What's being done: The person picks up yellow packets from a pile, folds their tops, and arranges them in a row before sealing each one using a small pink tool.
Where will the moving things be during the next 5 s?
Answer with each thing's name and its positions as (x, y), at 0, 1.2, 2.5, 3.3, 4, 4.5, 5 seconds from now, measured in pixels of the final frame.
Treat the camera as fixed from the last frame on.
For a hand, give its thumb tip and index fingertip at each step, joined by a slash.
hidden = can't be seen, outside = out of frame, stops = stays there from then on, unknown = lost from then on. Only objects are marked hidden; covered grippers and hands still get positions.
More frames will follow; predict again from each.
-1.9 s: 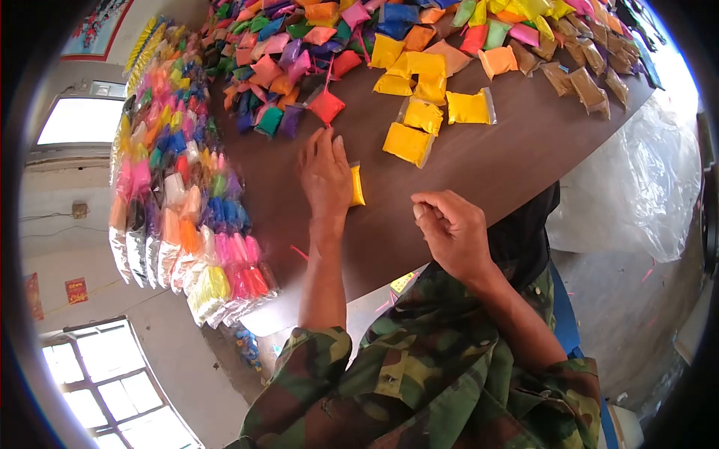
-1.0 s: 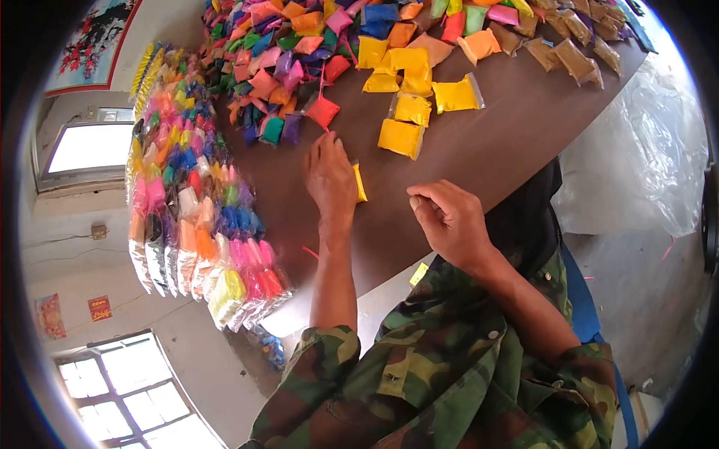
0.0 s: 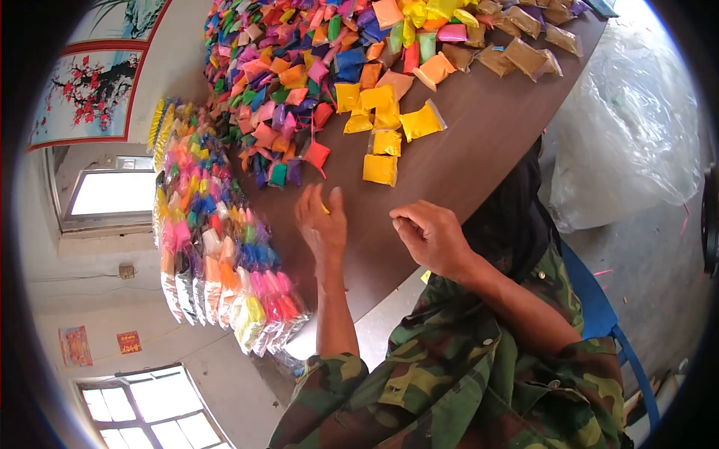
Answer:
yellow packet: (380, 169) (389, 227) (384, 212) (391, 218) (392, 221) stops
small pink plastic tool: (328, 283) (328, 283) (328, 283) (328, 283) (342, 284) (360, 252) (377, 222)
left hand: (337, 192)/(317, 185) (384, 219)/(382, 211) (377, 219)/(384, 214) (400, 237)/(398, 229) (332, 293)/(330, 288) (358, 266)/(354, 261) (373, 228)/(370, 225)
right hand: (399, 224)/(396, 218) (391, 230)/(396, 220) (393, 222)/(398, 220) (390, 218)/(394, 214) (392, 245)/(386, 233) (399, 250)/(390, 232) (401, 247)/(389, 233)

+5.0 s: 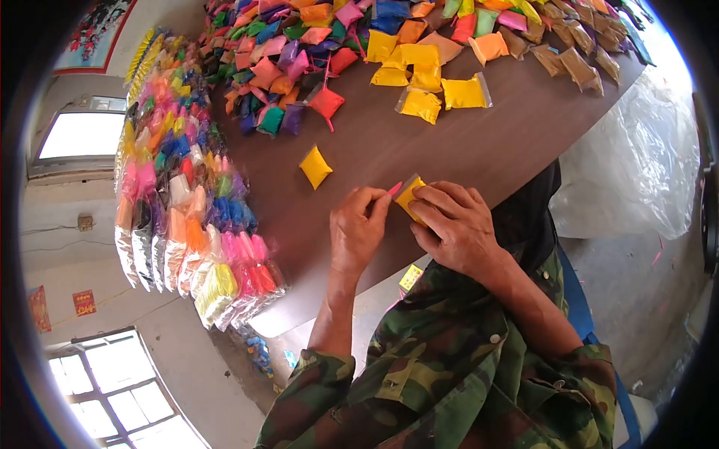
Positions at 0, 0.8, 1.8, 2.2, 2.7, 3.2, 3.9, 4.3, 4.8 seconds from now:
yellow packet: (412, 196) (416, 202) (412, 200) (412, 205) (410, 204) (402, 203) (399, 203) stops
small pink plastic tool: (392, 191) (416, 179) (392, 190) (386, 186) (399, 212) (390, 220) (363, 206) (364, 210) (381, 210)
left hand: (388, 197)/(385, 193) (404, 182)/(401, 181) (385, 197)/(380, 197) (379, 192)/(376, 193) (395, 217)/(392, 217) (385, 219)/(381, 221) (362, 214)/(360, 216) (362, 218)/(359, 220) (380, 216)/(377, 220)
right hand: (420, 224)/(414, 206) (418, 229)/(415, 207) (418, 227)/(417, 208) (425, 225)/(420, 205) (421, 217)/(420, 201) (416, 215)/(417, 202) (411, 216)/(410, 206) stops

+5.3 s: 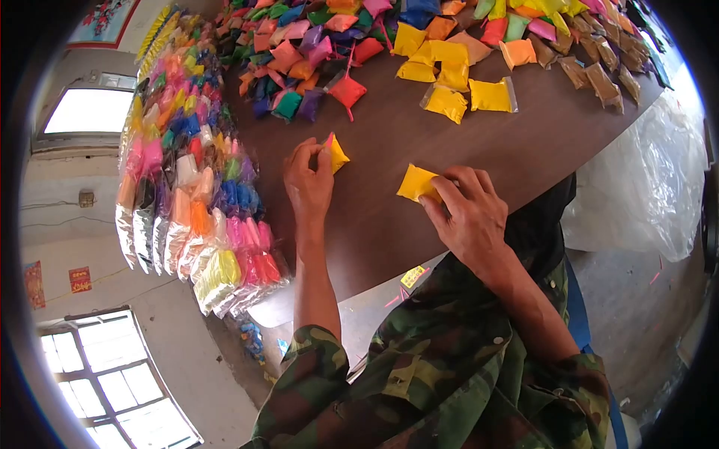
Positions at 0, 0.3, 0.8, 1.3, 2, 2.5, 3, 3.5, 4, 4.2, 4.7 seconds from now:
yellow packet: (336, 154) (373, 196) (380, 206) stops
yellow packet: (419, 184) (432, 167) stops
small pink plastic tool: (328, 143) (372, 186) (364, 200) (369, 186) (373, 187) (362, 203) (371, 210) (362, 188) (384, 189) (365, 175) (339, 176)
left hand: (321, 149)/(315, 149) (363, 193)/(359, 190) (359, 207)/(357, 210) (360, 191)/(357, 189) (363, 191)/(361, 190) (355, 212)/(351, 212) (361, 215)/(357, 216) (355, 193)/(351, 192) (368, 196)/(365, 196) (357, 181)/(354, 183) (337, 184)/(333, 184)
right hand: (429, 201)/(436, 186) (438, 181)/(441, 172) (399, 235)/(390, 219) (405, 234)/(392, 219) (406, 233)/(391, 218) (403, 230)/(389, 218) (406, 228)/(391, 219) (405, 228)/(390, 218) (405, 230)/(391, 218) (408, 231)/(392, 218) (406, 231)/(397, 220)

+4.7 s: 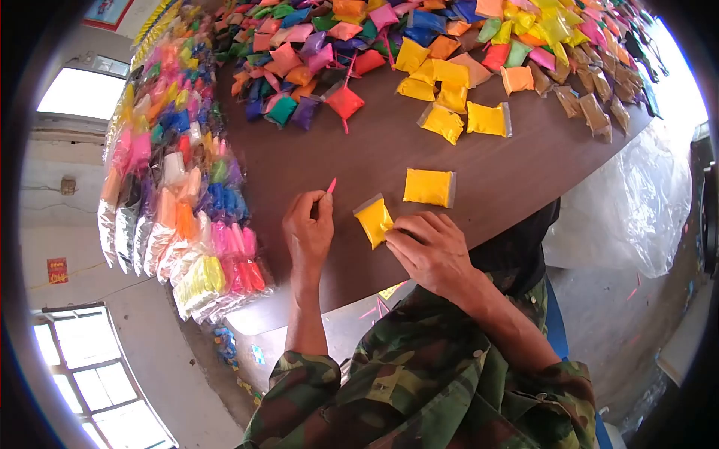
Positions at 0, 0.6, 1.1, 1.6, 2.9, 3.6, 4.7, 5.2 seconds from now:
yellow packet: (374, 221) (366, 211) (349, 190) stops
yellow packet: (429, 187) (421, 186) (378, 187) (372, 181) (375, 174) stops
yellow packet: (442, 122) (442, 122) (442, 122) (442, 122) (441, 188) (438, 205) (440, 184) (447, 197)
small pink plastic tool: (330, 187) (374, 217) (356, 197) (352, 195) (311, 187) (300, 167) (300, 166) (334, 175)
left hand: (328, 195)/(323, 195) (367, 227)/(361, 223) (348, 204)/(341, 200) (347, 205)/(341, 200) (310, 195)/(308, 192) (298, 175)/(299, 173) (299, 174)/(300, 173) (330, 186)/(329, 184)
right hand: (396, 247)/(389, 236) (447, 198)/(432, 185) (397, 186)/(385, 179) (390, 197)/(380, 188) (450, 203)/(451, 181) (424, 172)/(401, 145) (433, 234)/(442, 192) (448, 233)/(448, 206)

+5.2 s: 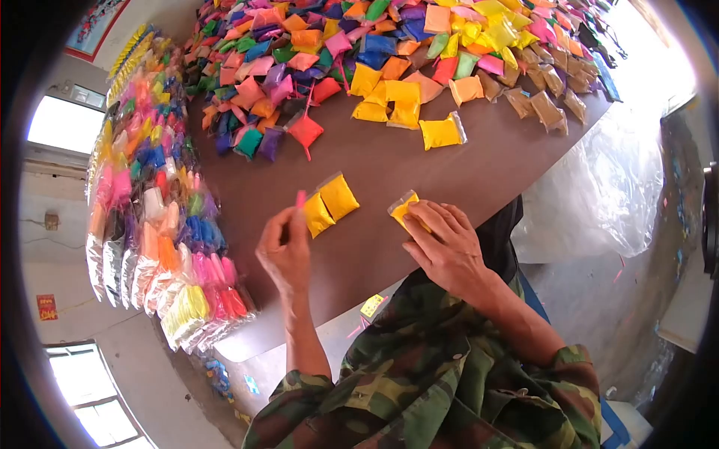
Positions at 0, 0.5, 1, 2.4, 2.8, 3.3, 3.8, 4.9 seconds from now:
yellow packet: (407, 210) (413, 216) (418, 222) (459, 263) (457, 265) (451, 269) stops
small pink plastic tool: (300, 201) (402, 212) (398, 219) (438, 238) (424, 240) (407, 264) (406, 258) (388, 265)
left hand: (296, 211)/(295, 210) (394, 220)/(391, 218) (390, 225)/(388, 224) (436, 258)/(438, 251) (427, 255)/(420, 255) (405, 278)/(404, 275) (405, 278)/(411, 269) (385, 281)/(386, 279)
right hand: (411, 244)/(407, 219) (424, 246)/(413, 224) (424, 241)/(423, 224) (448, 268)/(445, 257) (450, 269)/(444, 262) (447, 269)/(440, 264) (437, 275)/(431, 270) (441, 270)/(434, 267)

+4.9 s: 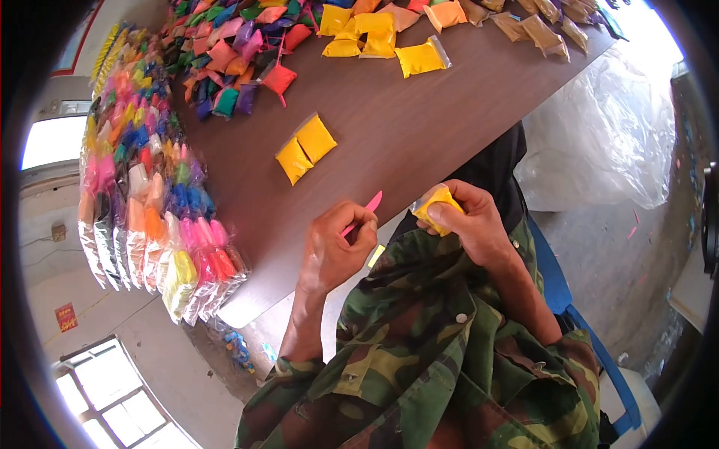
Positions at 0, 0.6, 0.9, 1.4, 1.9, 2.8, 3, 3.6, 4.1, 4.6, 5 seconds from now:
yellow packet: (437, 209) (433, 211) (428, 213) (435, 207) (434, 207) (432, 180) stops
small pink plastic tool: (371, 205) (381, 201) (391, 195) (383, 201) (381, 212) (394, 182) (398, 175) (397, 196) stops
left hand: (368, 224)/(370, 222) (382, 223)/(387, 212) (392, 217)/(395, 208) (387, 217)/(385, 210) (374, 214)/(374, 206) (393, 187)/(393, 181) (394, 180)/(394, 174) (394, 198)/(395, 192) stops
right hand: (430, 208)/(422, 205) (426, 210)/(419, 208) (420, 218)/(413, 213) (428, 204)/(420, 199) (422, 216)/(418, 204) (426, 192)/(426, 169) (425, 192)/(424, 170) (425, 197)/(426, 169) stops

